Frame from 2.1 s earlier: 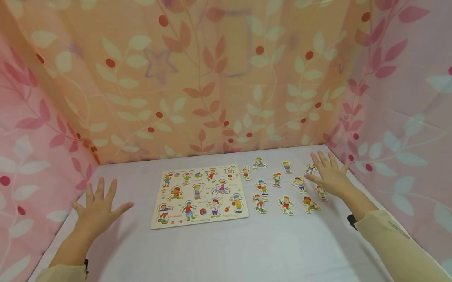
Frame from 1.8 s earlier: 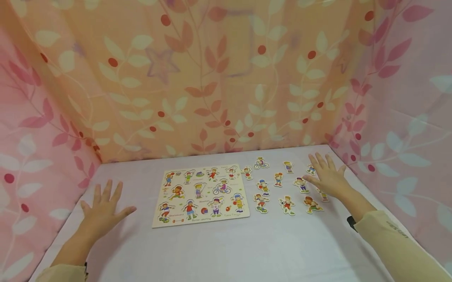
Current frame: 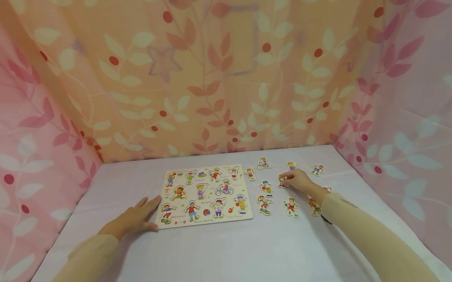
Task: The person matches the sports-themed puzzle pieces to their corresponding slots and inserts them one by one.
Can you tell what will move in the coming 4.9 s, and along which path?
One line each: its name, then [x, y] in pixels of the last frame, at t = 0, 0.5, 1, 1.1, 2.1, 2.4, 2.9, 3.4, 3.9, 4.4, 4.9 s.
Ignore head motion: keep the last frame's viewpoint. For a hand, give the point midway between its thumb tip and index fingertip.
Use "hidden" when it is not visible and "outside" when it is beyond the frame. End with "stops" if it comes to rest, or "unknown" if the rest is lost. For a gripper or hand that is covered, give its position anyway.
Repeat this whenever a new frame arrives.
puzzle piece of an orange-haired child in red and blue: [282, 181] [282, 181] [282, 180] [282, 180] [262, 173] [258, 173] [249, 173] [242, 175] [234, 176] [224, 178] [214, 179]
right hand: [281, 180] [282, 181] [283, 180] [282, 179] [261, 173] [257, 174] [248, 174] [241, 174] [233, 177] [223, 178] [213, 179]

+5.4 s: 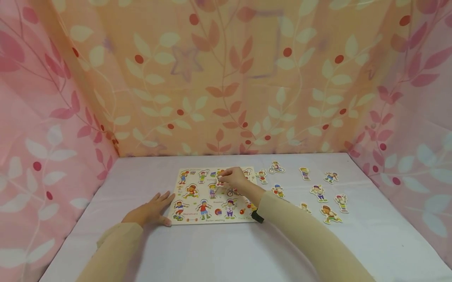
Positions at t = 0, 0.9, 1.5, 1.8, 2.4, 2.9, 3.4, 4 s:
puzzle piece of an orange-haired child in red and blue: [220, 178] [211, 176] [204, 177] [201, 178] [194, 177] [186, 177] [183, 176] [183, 177]
right hand: [218, 179] [208, 178] [200, 179] [198, 179] [190, 177] [184, 177] stops

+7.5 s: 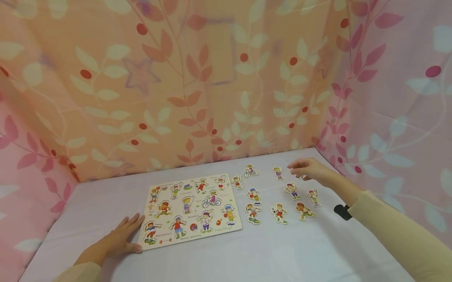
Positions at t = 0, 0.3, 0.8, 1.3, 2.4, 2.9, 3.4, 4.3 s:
puzzle piece of a child in green with a racket: [314, 198] [314, 198] [314, 198] [314, 198] [314, 199] [309, 196] [297, 191] [280, 190]
right hand: [289, 171] [298, 177] [310, 186] [312, 196] [314, 199] [309, 197] [296, 193] [279, 192]

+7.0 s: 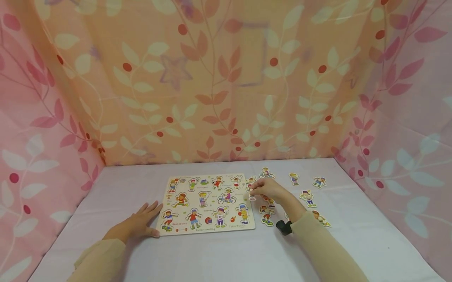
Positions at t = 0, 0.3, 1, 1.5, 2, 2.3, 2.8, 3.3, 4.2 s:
puzzle piece of a child in green with a racket: [252, 192] [248, 191] [235, 188] [226, 188] [218, 185] [211, 184] [201, 183] [195, 184] [193, 184]
right hand: [250, 193] [245, 192] [233, 189] [224, 189] [215, 185] [208, 184] [198, 183] [192, 185] [189, 186]

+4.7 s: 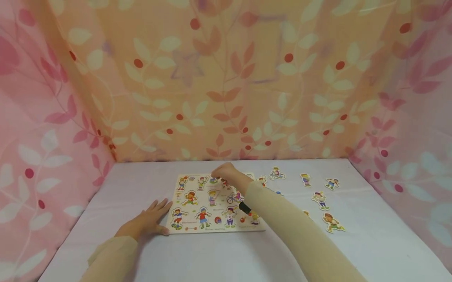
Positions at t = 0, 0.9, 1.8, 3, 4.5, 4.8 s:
right hand: [209, 176] [243, 174] [268, 180] [294, 204] [305, 220] [305, 220]

